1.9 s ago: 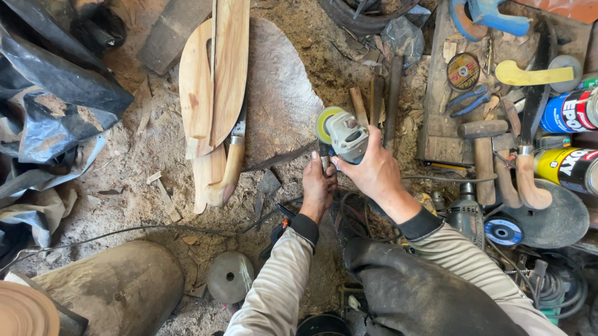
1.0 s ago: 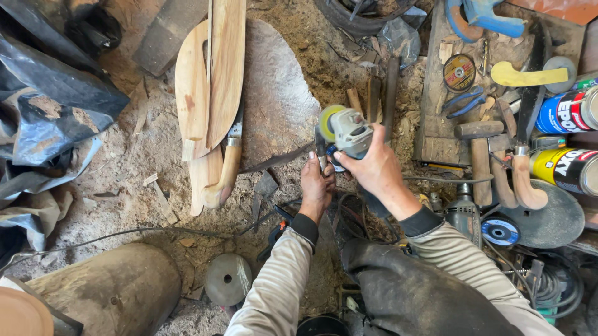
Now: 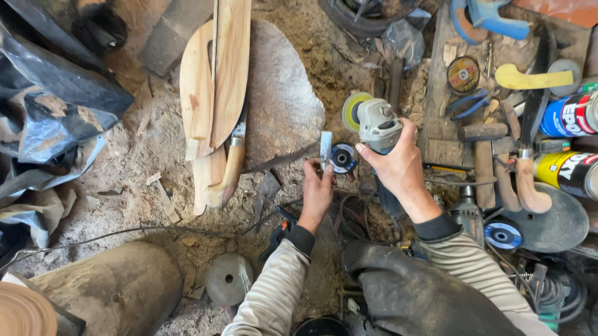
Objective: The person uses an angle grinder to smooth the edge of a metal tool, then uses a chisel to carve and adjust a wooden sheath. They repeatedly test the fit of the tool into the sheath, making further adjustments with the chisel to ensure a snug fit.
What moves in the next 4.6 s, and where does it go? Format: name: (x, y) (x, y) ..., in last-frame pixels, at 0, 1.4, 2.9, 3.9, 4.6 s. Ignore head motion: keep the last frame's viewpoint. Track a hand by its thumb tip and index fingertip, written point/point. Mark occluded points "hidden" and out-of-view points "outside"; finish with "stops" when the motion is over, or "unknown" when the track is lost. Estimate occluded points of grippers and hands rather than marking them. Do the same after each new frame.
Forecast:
teal angle grinder: (384, 145) (419, 135) (366, 100) (361, 113) (361, 113)
small metal-handled chisel: (325, 153) (321, 167) (294, 172) (415, 140) outside
hollowed wooden sheath half: (230, 67) (230, 67) (230, 67) (229, 49) outside
left hand: (330, 166)/(323, 162) (335, 178)/(332, 180) (300, 181)/(281, 165) (239, 119)/(208, 103) outside
right hand: (361, 146)/(398, 121) (451, 111)/(409, 115) (364, 132)/(376, 143) (413, 136)/(401, 141) outside

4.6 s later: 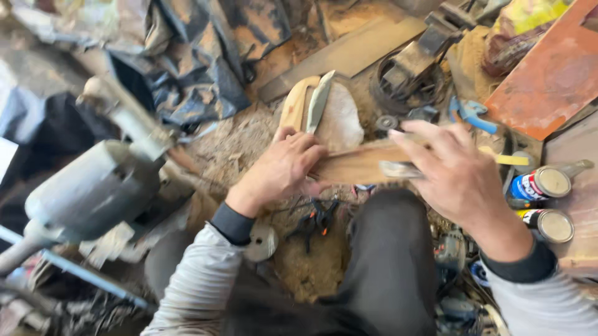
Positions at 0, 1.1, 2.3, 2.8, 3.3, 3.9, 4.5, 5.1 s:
small metal-handled chisel: (404, 170) (325, 176) (294, 169) (343, 211) (321, 208) (306, 168) (291, 236) (312, 246)
hollowed wooden sheath half: (353, 166) (315, 229) (305, 240) (288, 224) (296, 223) (302, 236) (288, 208) (302, 216)
left hand: (323, 187)/(320, 156) (304, 136)/(321, 146) (293, 142)/(309, 150) (262, 127)/(279, 133) (247, 132)/(262, 130) (266, 142)/(278, 145) (270, 139)/(281, 142) (276, 145)/(299, 141)
right hand: (405, 173)/(401, 142) (325, 182)/(330, 180) (288, 184)/(302, 190) (352, 231)/(341, 198) (325, 210)/(326, 184) (279, 169)/(294, 184) (263, 231)/(267, 226) (303, 253)/(312, 246)

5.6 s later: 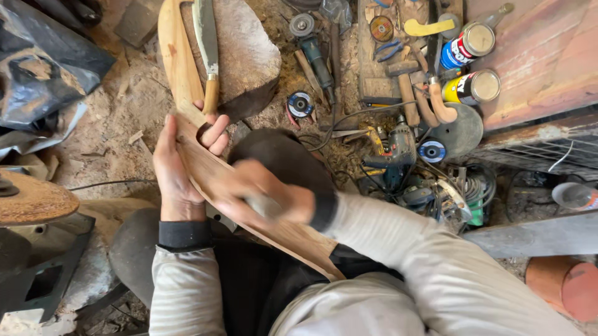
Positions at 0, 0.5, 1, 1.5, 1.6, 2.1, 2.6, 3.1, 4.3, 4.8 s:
small metal-handled chisel: (261, 203) (253, 152) (443, 221) (321, 146) (310, 150) (316, 221) (323, 222) (323, 225) (370, 148) (414, 88)
hollowed wooden sheath half: (234, 191) (269, 205) (239, 160) (256, 144) (258, 140) (261, 148) (256, 144) (259, 141) (262, 202) (277, 178)
left hand: (168, 115)/(202, 102) (180, 113)/(216, 97) (79, 149)/(100, 120) (156, 261)/(200, 263) (160, 254)/(202, 260) (161, 257)/(205, 258) (168, 258)/(212, 256) (182, 257)/(217, 257) (321, 265)/(315, 246) (237, 144)/(230, 97)
right hand: (221, 201)/(234, 201) (220, 162)/(223, 162) (430, 216)/(399, 221) (297, 140)/(304, 156) (276, 146)/(290, 158) (284, 201)/(299, 205) (289, 214)/(301, 218) (291, 180)/(305, 192) (352, 156)/(352, 147) (429, 60)/(381, 39)

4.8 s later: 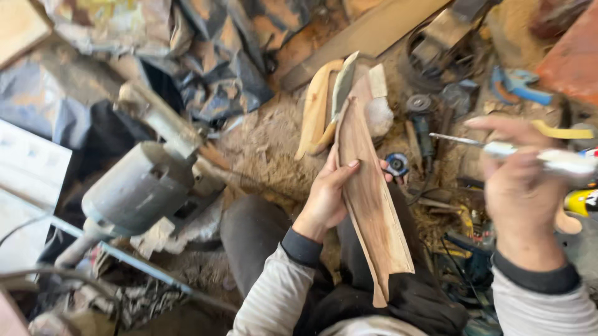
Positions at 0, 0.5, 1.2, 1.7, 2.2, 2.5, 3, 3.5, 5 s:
small metal-handled chisel: (505, 150) (396, 198) (308, 142) (310, 145) (308, 151) (305, 162) (306, 165) (310, 173) (314, 173)
hollowed wooden sheath half: (371, 196) (341, 199) (332, 209) (332, 212) (332, 214) (332, 214) (334, 217) (336, 219) (339, 222)
left hand: (353, 160)/(359, 131) (309, 116)/(334, 138) (306, 116)/(328, 119) (308, 122)/(327, 122) (310, 122)/(328, 124) (309, 125)/(328, 125) (313, 128)/(331, 128) (319, 132)/(336, 133) (320, 130)/(341, 134)
right hand: (517, 130)/(485, 115) (388, 197)/(392, 185) (321, 147)/(330, 148) (315, 152)/(323, 154) (315, 155)/(326, 152) (313, 168)/(324, 164) (318, 169)/(327, 165) (314, 167)/(328, 165) (323, 174)/(337, 171)

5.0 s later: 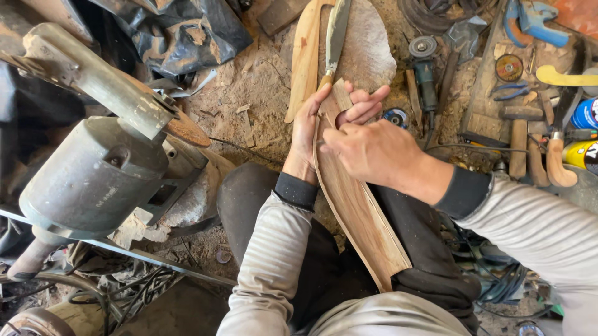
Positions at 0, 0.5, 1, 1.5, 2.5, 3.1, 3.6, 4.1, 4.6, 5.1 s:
small metal-handled chisel: (321, 142) (330, 115) (466, 155) (475, 147) (353, 155) (361, 43) (366, 61) stops
hollowed wooden sheath half: (351, 198) (352, 191) (352, 182) (297, 108) (336, 174) (305, 153) (284, 138) (301, 112) (303, 111) (287, 119)
machete with wooden handle: (335, 42) (335, 42) (335, 42) (335, 42) (335, 42) (335, 42) (375, 39) (330, 135) (326, 127) (310, 133)
left hand: (324, 83)/(352, 89) (328, 86)/(353, 88) (316, 119)/(347, 108) (283, 99)/(307, 101) (294, 143)/(336, 141) (282, 148)/(329, 149) (253, 136)/(294, 123) (268, 116)/(325, 92) (313, 119)/(333, 100) (267, 127)/(302, 90)
right hand: (331, 142)/(348, 137) (328, 128)/(344, 121) (453, 146)/(458, 147) (469, 149)/(470, 147) (362, 152)/(364, 144) (337, 63)/(354, 61) (374, 82)/(378, 75) (386, 191)/(392, 174) (381, 190)/(382, 179) (369, 195)/(364, 192)

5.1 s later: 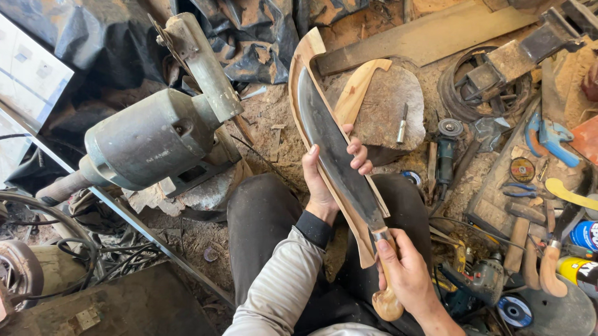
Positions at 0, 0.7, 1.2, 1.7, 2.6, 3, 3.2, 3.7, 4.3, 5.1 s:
left hand: (316, 150)/(354, 130) (313, 159)/(360, 137) (318, 165)/(360, 138) (311, 168)/(358, 142) (313, 166)/(365, 137) (310, 164)/(357, 136) (306, 159)/(353, 131) (311, 169)/(356, 141) (319, 169)/(362, 140) (318, 163)/(360, 133)
right hand: (380, 240)/(374, 237) (380, 243)/(380, 233) (379, 244)/(378, 245) (375, 246)/(374, 243) (379, 244)/(380, 245) (380, 247)/(377, 248) (377, 242)/(374, 244) (378, 245)/(376, 246) (378, 241)/(377, 249) (381, 237)/(376, 238)

